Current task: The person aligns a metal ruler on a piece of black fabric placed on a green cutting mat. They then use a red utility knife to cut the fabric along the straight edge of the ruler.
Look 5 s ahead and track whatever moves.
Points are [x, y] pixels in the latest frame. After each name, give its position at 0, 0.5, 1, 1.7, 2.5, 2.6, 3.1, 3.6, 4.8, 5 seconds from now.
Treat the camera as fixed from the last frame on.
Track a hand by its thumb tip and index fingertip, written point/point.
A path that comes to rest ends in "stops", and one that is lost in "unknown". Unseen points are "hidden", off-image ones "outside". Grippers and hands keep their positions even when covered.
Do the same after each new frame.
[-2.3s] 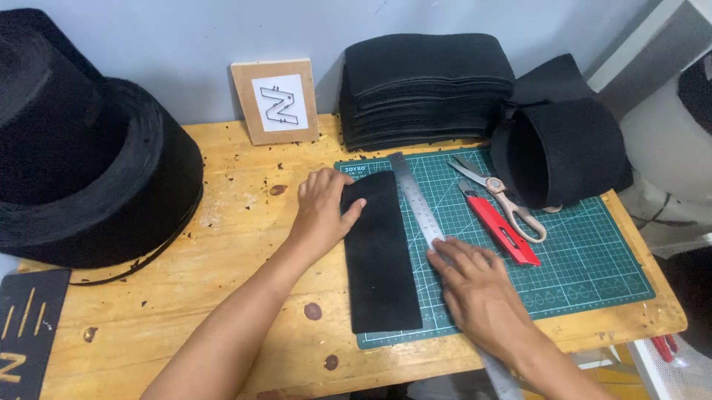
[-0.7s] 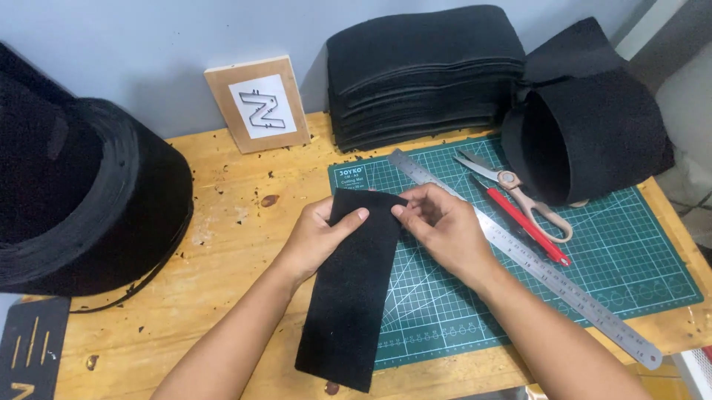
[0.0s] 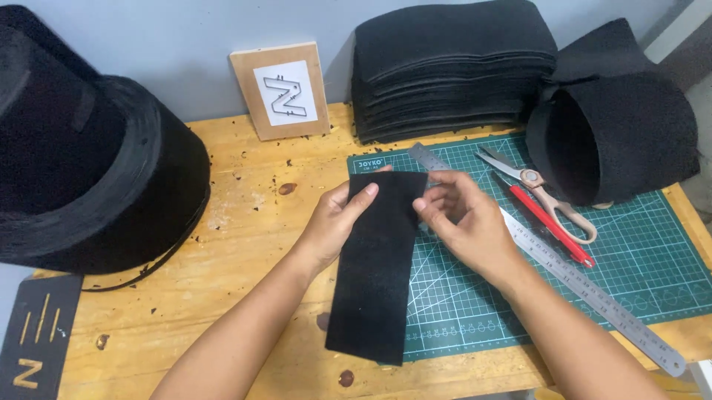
black fabric rectangle: [376, 267] [406, 259] [411, 257] [412, 244] [392, 240] [399, 225] [426, 172] [467, 258] [466, 302] [465, 301]
left hand: [379, 178]/[389, 181] [364, 191]/[370, 183] [371, 185]/[373, 172] [375, 194]/[379, 185] [387, 197]/[391, 180] [391, 202]/[389, 178] [346, 194]/[350, 183] [386, 238]/[377, 239] [348, 290]/[381, 284] [346, 296]/[383, 295]
right hand: [420, 207]/[426, 180] [429, 194]/[428, 190] [434, 191]/[434, 187] [447, 182]/[446, 177] [450, 178]/[456, 166] [466, 167]/[472, 156] [518, 148]/[525, 138] [568, 264]/[564, 242] [422, 334]/[410, 303] [423, 334]/[410, 303]

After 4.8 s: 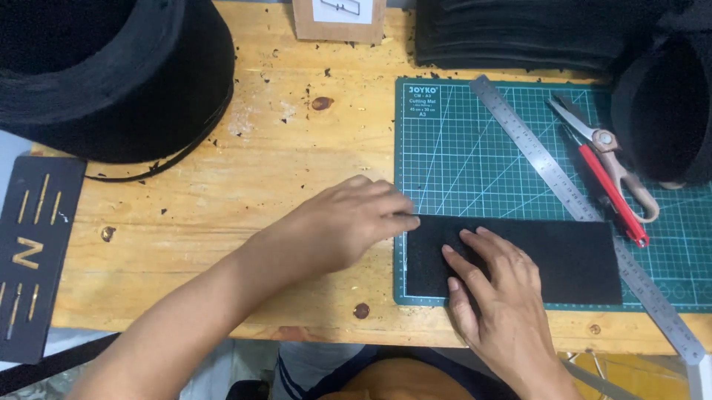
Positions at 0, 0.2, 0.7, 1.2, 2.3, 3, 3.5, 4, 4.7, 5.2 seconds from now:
black fabric rectangle: [512, 260] [509, 258] [506, 254] [503, 254] [502, 253] [518, 255] [510, 260] [508, 258] [507, 258] [495, 262]
metal ruler: [578, 207] [578, 207] [578, 207] [578, 207] [578, 207] [578, 207] [578, 207] [578, 207] [578, 207] [608, 207]
left hand: [381, 225]/[417, 225] [377, 232]/[417, 238] [378, 239]/[410, 241] [369, 241]/[408, 248] [384, 255]/[402, 249] [422, 304]/[426, 241] [418, 306]/[425, 243] [417, 295]/[421, 241] [414, 286]/[420, 241] [418, 289]/[422, 243]
right hand: [451, 283]/[445, 250] [452, 283]/[445, 250] [436, 297]/[412, 272] [435, 295]/[410, 271] [438, 286]/[408, 271] [436, 295]/[425, 261] [498, 298]/[505, 257] [505, 307]/[531, 263] [540, 283]/[560, 246] [634, 318]/[667, 307]

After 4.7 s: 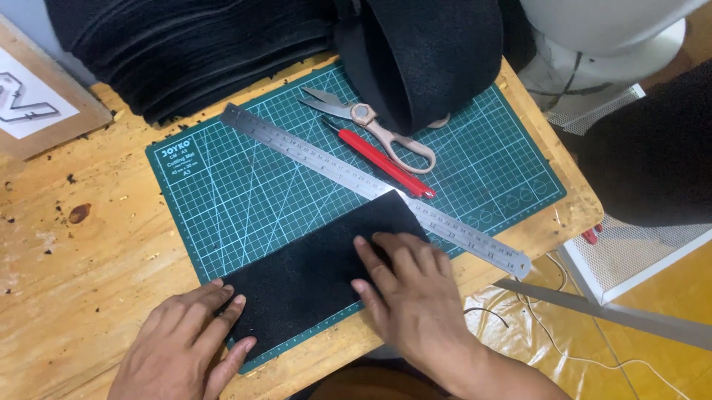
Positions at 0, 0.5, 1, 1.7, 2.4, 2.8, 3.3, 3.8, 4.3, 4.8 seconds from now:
metal ruler: [373, 189] [373, 189] [381, 189] [384, 175] [297, 241] [292, 247] stops
red utility knife: [380, 160] [380, 160] [380, 160] [380, 160] [380, 160] [371, 166] [363, 140] stops
right hand: [354, 283]/[357, 239] [460, 261]/[483, 235] [463, 271]/[475, 226] [478, 247]/[481, 228] [391, 328]/[378, 285] [396, 234]/[409, 189] [397, 193]/[396, 156] [350, 320]/[349, 252] [349, 287]/[359, 235] [346, 288]/[361, 224]

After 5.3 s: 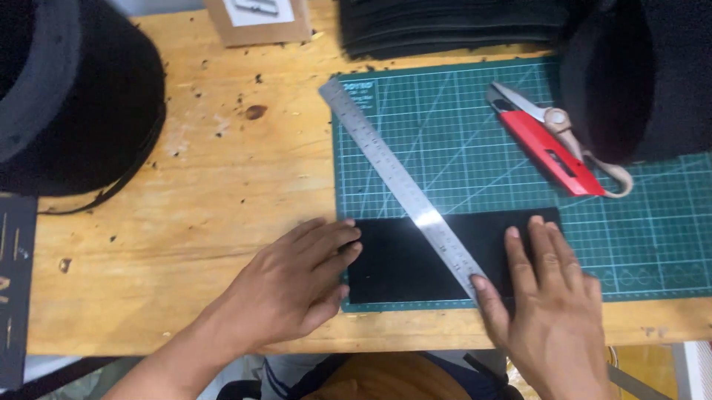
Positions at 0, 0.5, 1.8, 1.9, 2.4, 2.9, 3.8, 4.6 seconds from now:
left hand: [345, 285]/[358, 253] [320, 277]/[363, 263] [317, 314]/[362, 265] [319, 320]/[361, 265] [315, 307]/[362, 265] [361, 300]/[364, 274] [420, 300]/[439, 258] [430, 298]/[435, 268]
right hand: [478, 284]/[513, 233] [480, 284]/[513, 233] [483, 282]/[515, 231] [482, 283]/[515, 231] [479, 281]/[514, 230] [478, 279]/[513, 229] [478, 277]/[515, 230] outside

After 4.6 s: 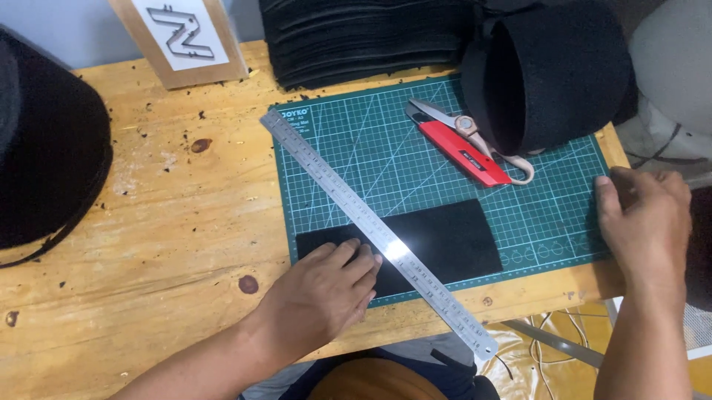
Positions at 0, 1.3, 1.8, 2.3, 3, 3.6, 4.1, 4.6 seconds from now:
black fabric rectangle: [398, 251] [376, 258] [370, 261] [370, 260] [367, 261] [364, 262] [368, 263] [373, 260]
metal ruler: [375, 230] [375, 230] [375, 230] [375, 230] [375, 230] [365, 233] [424, 236] [438, 231]
green cutting mat: [447, 183] [414, 185] [416, 185] [410, 187] stops
left hand: [374, 294]/[377, 266] [354, 301]/[357, 266] [350, 303]/[351, 270] [349, 305]/[348, 270] [347, 307]/[348, 271] [343, 309]/[347, 278] [344, 303]/[348, 281] [346, 304]/[347, 288]
right hand: [603, 182]/[617, 172] [571, 185]/[581, 176] [516, 221]/[532, 195] [560, 203]/[586, 181] [519, 244]/[542, 216] [431, 334]/[434, 286] [481, 354]/[491, 312] [403, 345]/[382, 293]

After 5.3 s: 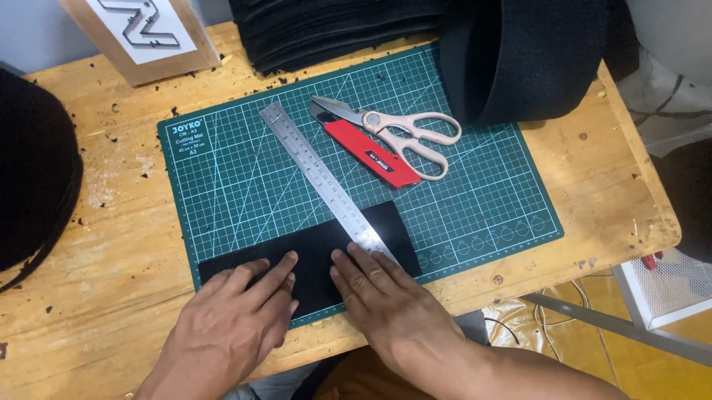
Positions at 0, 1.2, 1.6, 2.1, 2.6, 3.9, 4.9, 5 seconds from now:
black fabric rectangle: [309, 267] [292, 279] [288, 278] [290, 276] [301, 271] [308, 270] [316, 265] [316, 262]
metal ruler: [360, 231] [290, 244] [277, 251] [288, 248] [303, 239] [345, 235] [369, 232] [371, 231]
left hand: [292, 307]/[294, 281] [301, 344]/[273, 283] [282, 335]/[269, 278] [231, 341]/[265, 290] [212, 340]/[267, 288] [331, 289]/[332, 244] [346, 276]/[353, 228] [343, 277]/[351, 230]
right hand: [349, 317]/[332, 273] [326, 318]/[311, 282] [333, 314]/[306, 282] [352, 311]/[310, 278] [361, 306]/[322, 274] [353, 303]/[327, 274] [371, 303]/[356, 266] [378, 318]/[374, 277]

